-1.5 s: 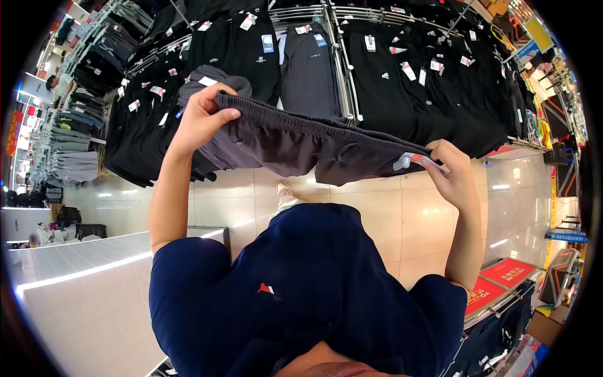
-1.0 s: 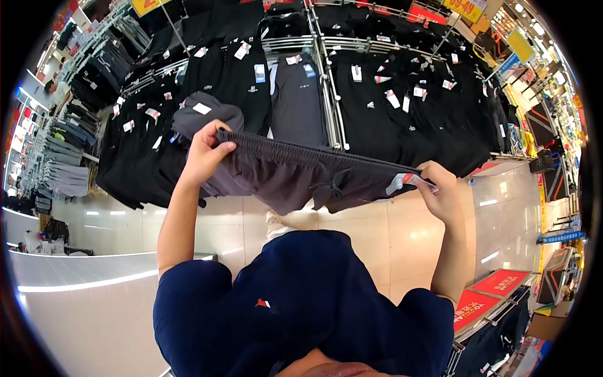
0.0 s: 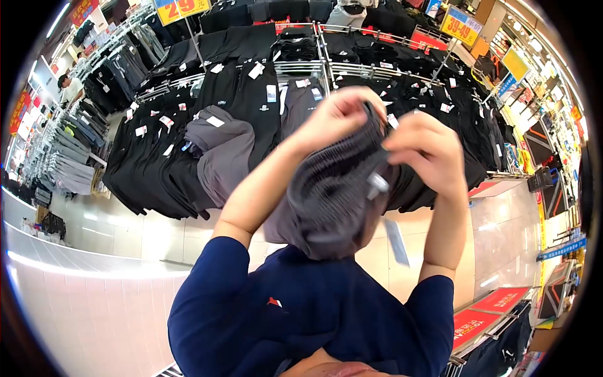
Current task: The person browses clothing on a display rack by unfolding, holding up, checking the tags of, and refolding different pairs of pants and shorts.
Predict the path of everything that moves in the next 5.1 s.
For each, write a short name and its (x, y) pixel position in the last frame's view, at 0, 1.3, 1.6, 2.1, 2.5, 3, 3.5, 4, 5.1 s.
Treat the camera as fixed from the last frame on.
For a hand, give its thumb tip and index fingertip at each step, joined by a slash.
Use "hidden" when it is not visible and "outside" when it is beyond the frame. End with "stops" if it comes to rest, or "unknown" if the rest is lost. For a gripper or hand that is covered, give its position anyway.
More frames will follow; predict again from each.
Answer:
dark gray drawstring sweatpants: (332, 193) (415, 196) (423, 184) (378, 162) (336, 167) (335, 151) (369, 160) (371, 155) (287, 59)
left hand: (370, 122)/(381, 114) (337, 187)/(337, 150) (340, 153)/(339, 127) (378, 155)/(391, 144) (349, 148)/(363, 136) (304, 190)/(312, 198) (328, 182)/(336, 178) (313, 190)/(315, 176) (272, 81)/(270, 80)
right hand: (392, 157)/(391, 143) (408, 165)/(422, 159) (421, 171)/(430, 161) (406, 171)/(406, 144) (379, 160)/(377, 147) (389, 140)/(390, 122) (420, 138)/(419, 124) (428, 120)/(427, 112) outside

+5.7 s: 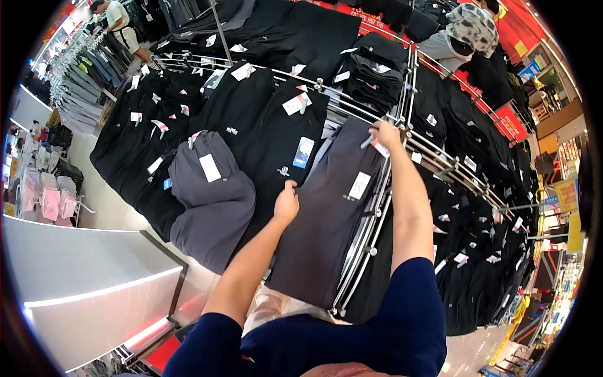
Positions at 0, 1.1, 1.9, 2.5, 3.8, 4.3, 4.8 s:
dark gray drawstring sweatpants: (325, 212) (327, 222) (310, 264) stops
dark gray drawstring sweatpants: (213, 198) (213, 198) (216, 204) (201, 209) (237, 358) (241, 355) (250, 367)
left hand: (296, 195)/(294, 185) (315, 233)/(315, 213) (240, 303)/(244, 299) (145, 277)/(151, 275) outside outside (213, 346)/(222, 341)
right hand: (369, 131)/(372, 128) (334, 189)/(333, 171) (230, 187)/(234, 178) (167, 141)/(171, 136) outside/(238, 359) (252, 368)/(242, 361) outside

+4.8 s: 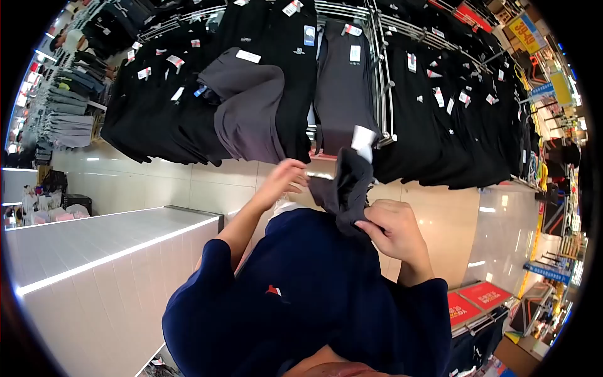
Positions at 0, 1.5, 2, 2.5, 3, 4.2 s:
dark gray drawstring sweatpants: (344, 193) (341, 216) (337, 215) (339, 213) (360, 196) (309, 183)
left hand: (298, 169)/(304, 167) (253, 189)/(268, 180) (251, 207)/(265, 198) (272, 224)/(276, 215) (294, 153)/(299, 149) (290, 107)/(308, 122)
right hand: (359, 224)/(367, 221) (407, 249)/(408, 236) (404, 261)/(404, 250) (383, 266)/(387, 256) (423, 228)/(422, 225) (347, 181)/(348, 190)

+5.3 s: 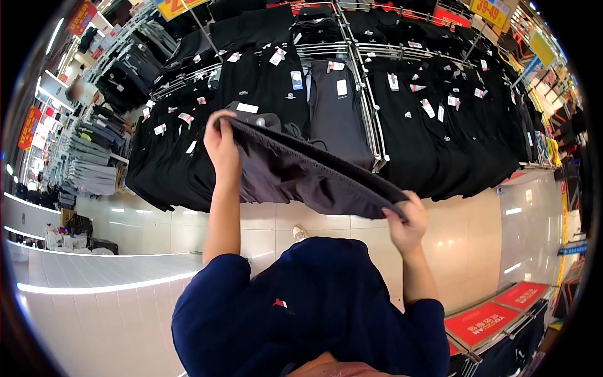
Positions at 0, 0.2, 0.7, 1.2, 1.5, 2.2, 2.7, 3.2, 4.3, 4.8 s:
dark gray drawstring sweatpants: (306, 174) (318, 183) (336, 189) (347, 184) (345, 204) (318, 217) (331, 216) (352, 193) (391, 134) (344, 72)
left hand: (220, 117)/(224, 115) (234, 140)/(241, 140) (302, 171)/(305, 165) (339, 202)/(337, 178) (327, 206)/(329, 190) (300, 167)/(314, 167) (358, 141)/(373, 143) (302, 182)/(313, 188) (332, 177)/(325, 179) (307, 93)/(310, 90)
right hand: (383, 209)/(393, 204) (406, 190)/(417, 173) (382, 183)/(392, 170) (342, 220)/(338, 177) (376, 198)/(383, 182) (395, 204)/(382, 195) (361, 206)/(342, 203) (404, 150)/(403, 130) (446, 83)/(442, 67) outside

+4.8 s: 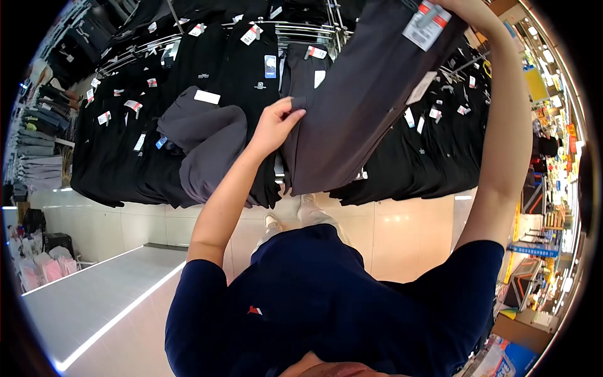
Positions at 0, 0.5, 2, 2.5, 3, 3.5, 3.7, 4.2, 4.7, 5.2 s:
dark gray drawstring sweatpants: (363, 104) (341, 46) (326, 57) (325, 59) (224, 181) stops
dark gray drawstring sweatpants: (209, 141) (209, 141) (209, 141) (209, 141) (209, 141) (208, 151) (208, 157) (142, 165) (221, 217) (223, 230)
left hand: (302, 113)/(305, 108) (284, 89)/(276, 77) (300, 110)/(291, 94) (305, 125)/(293, 109) (273, 248)/(269, 246) (247, 276)/(247, 273) (229, 287)/(228, 285) (158, 237)/(162, 228) (179, 217)/(200, 194) (180, 237)/(173, 207)
right hand: outside (324, 9)/(326, 6) (312, 64)/(310, 49) (317, 64)/(309, 46) (253, 80)/(247, 77) (192, 127)/(197, 124) (186, 119)/(189, 119) (104, 55)/(101, 63) (235, 277)/(238, 278) (239, 253)/(240, 259)

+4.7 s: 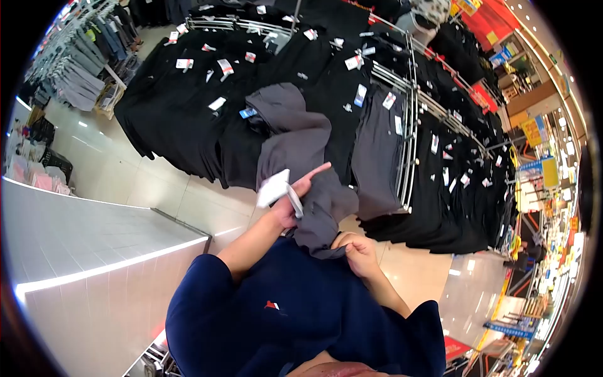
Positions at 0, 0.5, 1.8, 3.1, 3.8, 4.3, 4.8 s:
dark gray drawstring sweatpants: (316, 198) (312, 211) (330, 241) (322, 258) (323, 255) (320, 251) (311, 253)
left hand: (306, 177)/(324, 166) (311, 192)/(311, 164) (303, 249)/(306, 239) (258, 277)/(260, 274) (268, 261)/(268, 257) (254, 245)/(261, 242) (237, 247)/(243, 243)
right hand: (349, 246)/(337, 251) (344, 229)/(338, 236) (361, 247)/(352, 232) (385, 279)/(381, 270) (367, 267)/(373, 258) (382, 273)/(378, 261) (380, 278)/(375, 265)

